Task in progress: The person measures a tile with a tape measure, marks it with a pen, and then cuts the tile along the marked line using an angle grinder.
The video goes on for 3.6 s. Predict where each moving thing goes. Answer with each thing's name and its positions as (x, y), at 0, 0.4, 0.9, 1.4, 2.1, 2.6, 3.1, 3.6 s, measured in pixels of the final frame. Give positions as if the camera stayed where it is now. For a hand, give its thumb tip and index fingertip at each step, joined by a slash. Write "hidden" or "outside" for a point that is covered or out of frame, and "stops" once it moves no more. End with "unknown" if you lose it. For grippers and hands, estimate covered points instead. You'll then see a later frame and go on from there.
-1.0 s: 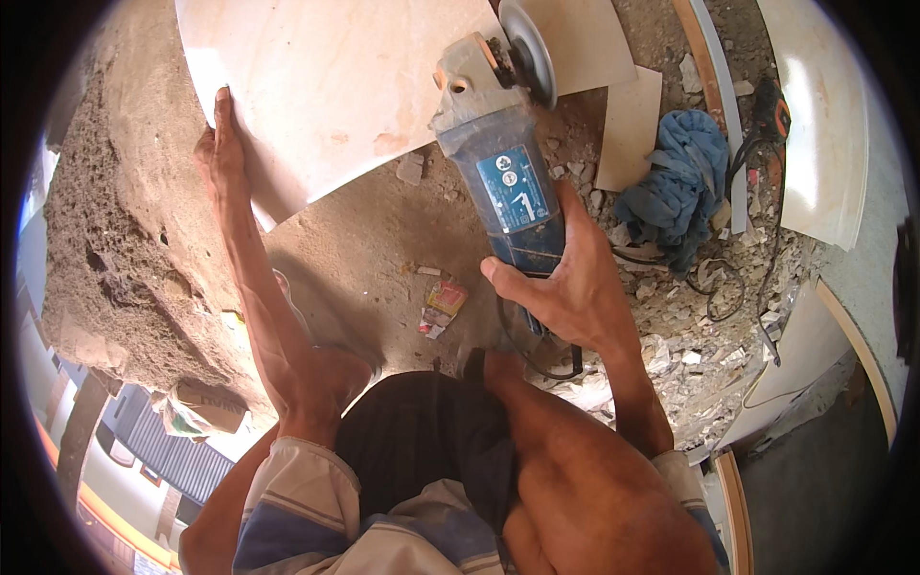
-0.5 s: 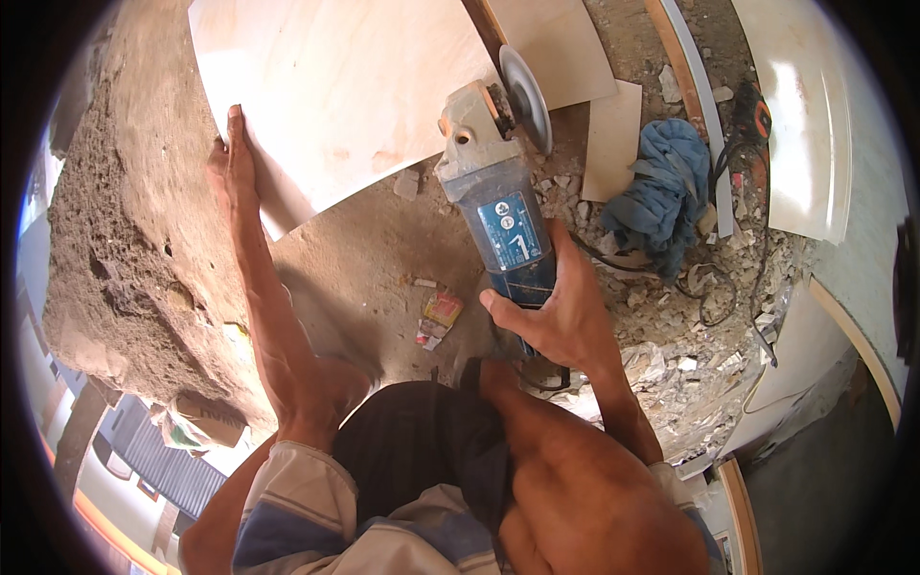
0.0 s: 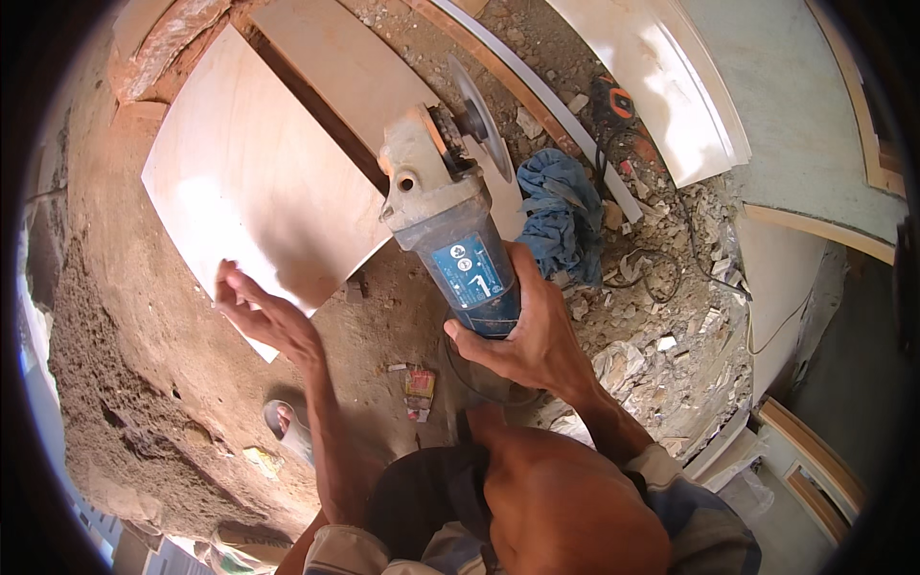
blue angle grinder: (451, 230) (486, 231) (519, 175) (487, 62) (487, 79) (491, 84) (498, 86) (495, 100)
left hand: (230, 278)/(230, 262) (477, 252)/(501, 236) (369, 227)/(370, 212) (202, 276)/(199, 283) (175, 235)/(177, 241) (149, 313)/(155, 312) (153, 385)/(157, 373) (182, 550)/(174, 527)
right hand: (450, 329)/(484, 258) (476, 317)/(514, 250) (504, 242)/(548, 194) (492, 121)/(525, 82) (485, 125)/(524, 86) (490, 130)/(524, 85) (494, 135)/(536, 94) (518, 165)/(558, 123)

